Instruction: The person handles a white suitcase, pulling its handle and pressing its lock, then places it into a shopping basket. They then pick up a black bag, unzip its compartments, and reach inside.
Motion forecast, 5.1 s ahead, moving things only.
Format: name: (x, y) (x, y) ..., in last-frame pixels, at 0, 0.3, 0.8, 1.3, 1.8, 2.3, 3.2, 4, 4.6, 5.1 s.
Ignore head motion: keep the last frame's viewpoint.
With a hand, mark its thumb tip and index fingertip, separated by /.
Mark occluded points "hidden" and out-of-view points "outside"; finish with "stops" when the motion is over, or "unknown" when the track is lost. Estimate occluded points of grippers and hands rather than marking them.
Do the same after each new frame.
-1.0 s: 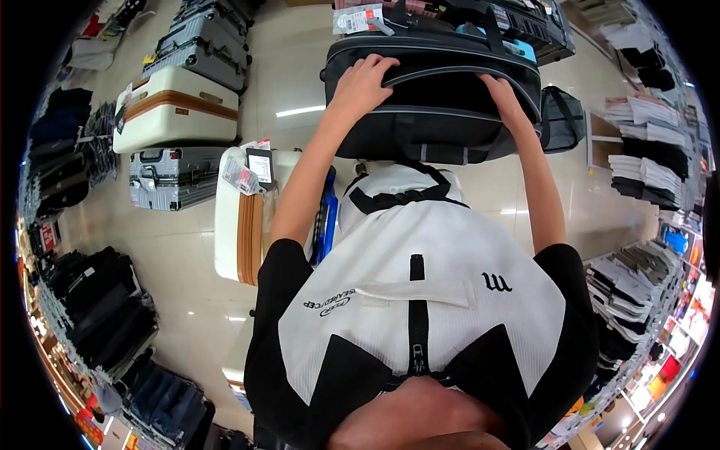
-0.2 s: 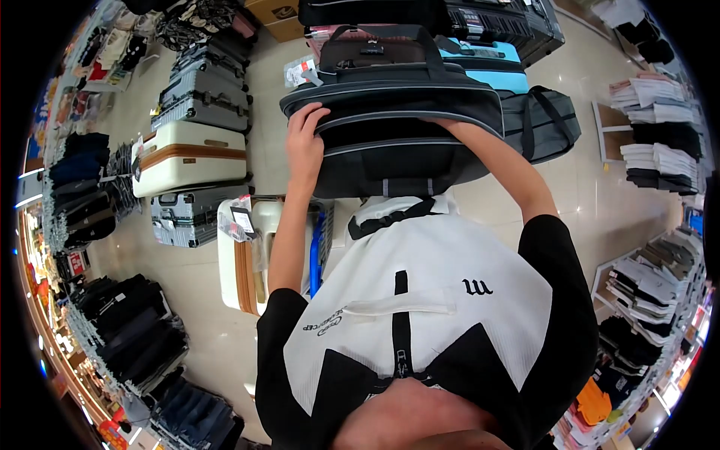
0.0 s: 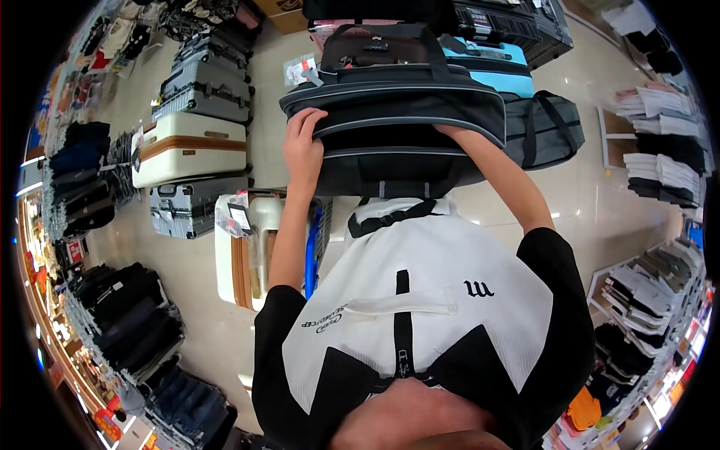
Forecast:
black duffel bag with gray piping: (396, 127) (395, 129) (379, 124) (356, 132) (375, 123) (389, 123) (402, 121) (407, 161) (399, 141) (391, 130)
left hand: (312, 137)/(322, 114) (314, 142)/(313, 108) (306, 153)/(286, 124) (314, 155)/(276, 129) (308, 156)/(284, 122) (350, 174)/(364, 146) (373, 129)/(358, 117) (371, 97)/(389, 78) (362, 86)/(357, 81) (399, 93)/(400, 98)
right hand: (422, 104)/(421, 89) (369, 121)/(366, 117) (301, 143)/(296, 122) (311, 141)/(307, 116) (434, 100)/(426, 101) (458, 109)/(430, 97) (452, 119)/(456, 106) (447, 210)/(429, 206) (468, 177)/(446, 167) (483, 166)/(467, 154)

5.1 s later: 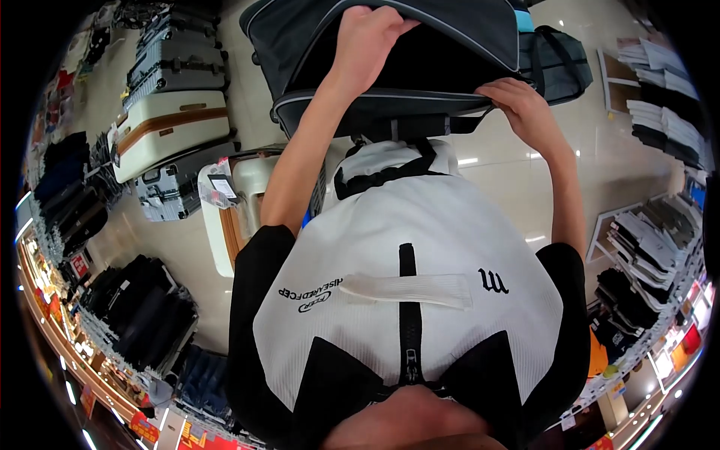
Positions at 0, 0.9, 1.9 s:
black duffel bag with gray piping: (388, 62) (397, 50) (413, 51)
left hand: (396, 16)/(399, 20) (369, 89)/(368, 72) (277, 97)/(274, 85)
right hand: (500, 101)/(480, 87) (526, 81)/(522, 67) (543, 100)/(543, 102)

